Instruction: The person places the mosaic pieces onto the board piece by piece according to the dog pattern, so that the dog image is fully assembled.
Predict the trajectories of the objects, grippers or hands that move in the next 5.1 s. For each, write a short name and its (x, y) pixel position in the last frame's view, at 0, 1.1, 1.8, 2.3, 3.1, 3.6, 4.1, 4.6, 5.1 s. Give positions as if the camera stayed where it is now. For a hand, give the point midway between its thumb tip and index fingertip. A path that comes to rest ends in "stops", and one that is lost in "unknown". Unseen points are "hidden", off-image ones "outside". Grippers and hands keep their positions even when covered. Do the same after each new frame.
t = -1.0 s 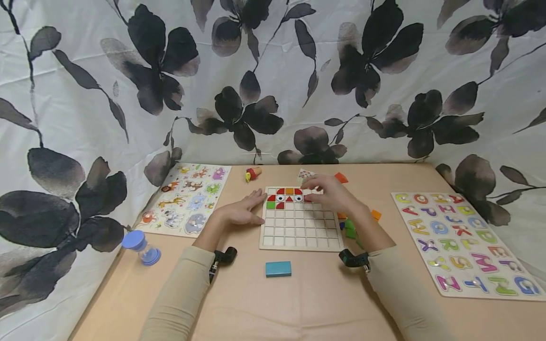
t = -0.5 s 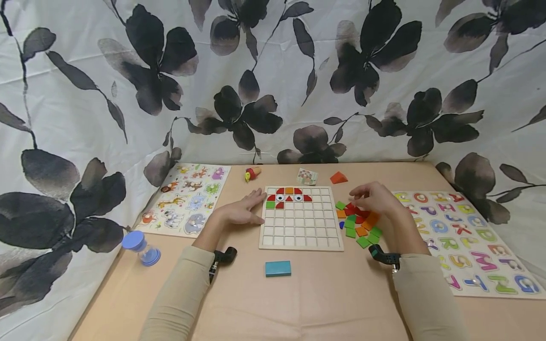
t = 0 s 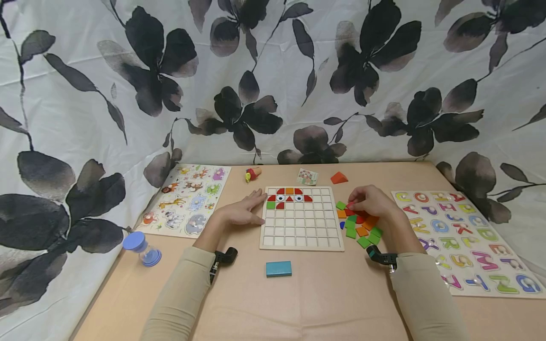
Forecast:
red quarter-circle tile: (351, 207) (297, 203) stops
light green square tile: (340, 206) (340, 206) (340, 206) (340, 206) (340, 203) (330, 192) (307, 201) stops
right hand: (349, 205) (294, 202) (296, 203) (344, 193) (337, 203) (330, 191) (306, 197) (305, 203) (320, 198)

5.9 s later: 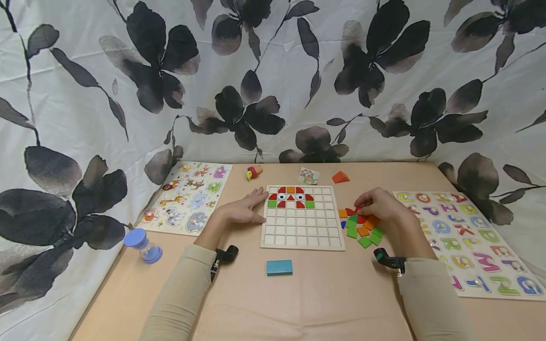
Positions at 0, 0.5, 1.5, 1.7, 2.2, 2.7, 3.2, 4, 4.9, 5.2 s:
red quarter-circle tile: (357, 210) (344, 197) (270, 211) stops
red quarter-circle tile: (350, 211) (350, 211) (350, 211) (350, 211) (350, 211) (350, 211) (351, 211) (288, 202) (281, 211) (281, 211)
right hand: (356, 210) (342, 196) (268, 210) (268, 211) (288, 206) (343, 207) (348, 209) (289, 203) (278, 212) (281, 210)

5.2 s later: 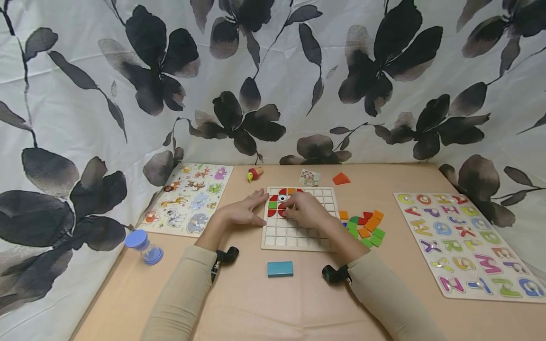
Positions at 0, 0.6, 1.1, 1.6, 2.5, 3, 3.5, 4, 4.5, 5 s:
orange square tile: (378, 215) (378, 215) (377, 215) (363, 196) (291, 212) stops
red quarter-circle tile: (368, 215) (368, 215) (368, 215) (368, 215) (368, 215) (368, 215) (367, 215) (366, 214) (366, 213) (331, 190)
right hand: (282, 211) (361, 203) (376, 215) (362, 196) (291, 213) (290, 216) (314, 201) (363, 210) (365, 213) (333, 190)

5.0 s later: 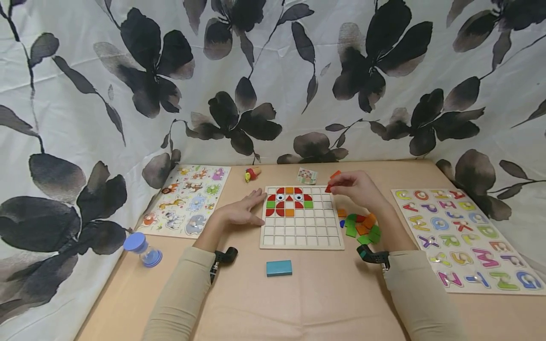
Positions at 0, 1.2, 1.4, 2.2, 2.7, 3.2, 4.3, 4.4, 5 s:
red quarter-circle tile: (328, 189) (298, 212) stops
red quarter-circle tile: (360, 218) (360, 218) (360, 218) (359, 219) (357, 208) (318, 202) (308, 212) stops
right hand: (330, 188) (296, 212) (303, 206) (358, 217) (356, 209) (319, 204) (308, 215) (309, 214) (371, 223)

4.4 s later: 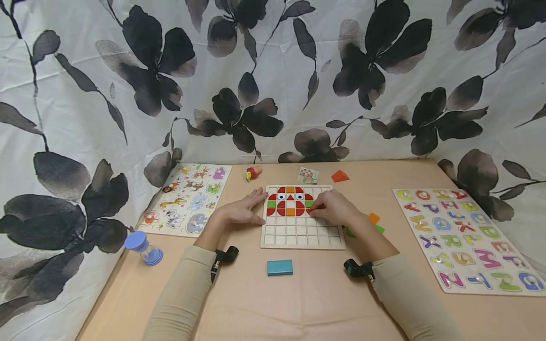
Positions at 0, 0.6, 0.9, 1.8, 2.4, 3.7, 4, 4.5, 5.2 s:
light green square tile: (379, 228) (379, 228) (377, 229) (364, 215) (301, 212) (291, 221) stops
right hand: (310, 213) (372, 223) (378, 231) (364, 214) (300, 211) (307, 207) (340, 196) (368, 215) (365, 209)

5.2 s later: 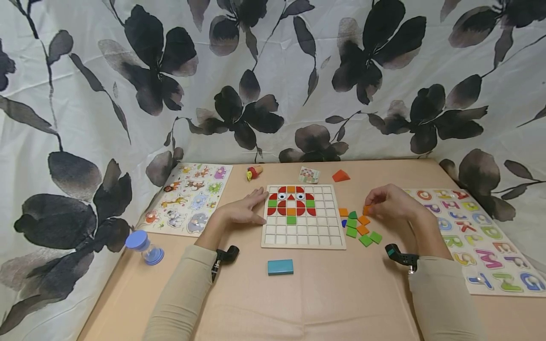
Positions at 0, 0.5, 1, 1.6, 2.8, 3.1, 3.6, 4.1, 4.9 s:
orange square tile: (367, 210) (318, 200) (301, 219) stops
dark green tile: (352, 215) (352, 215) (352, 215) (352, 215) (352, 214) (353, 213) (325, 203) (311, 219) (310, 220)
right hand: (366, 209) (318, 200) (299, 217) (298, 221) (351, 214) (353, 213) (326, 203) (310, 220) (310, 222)

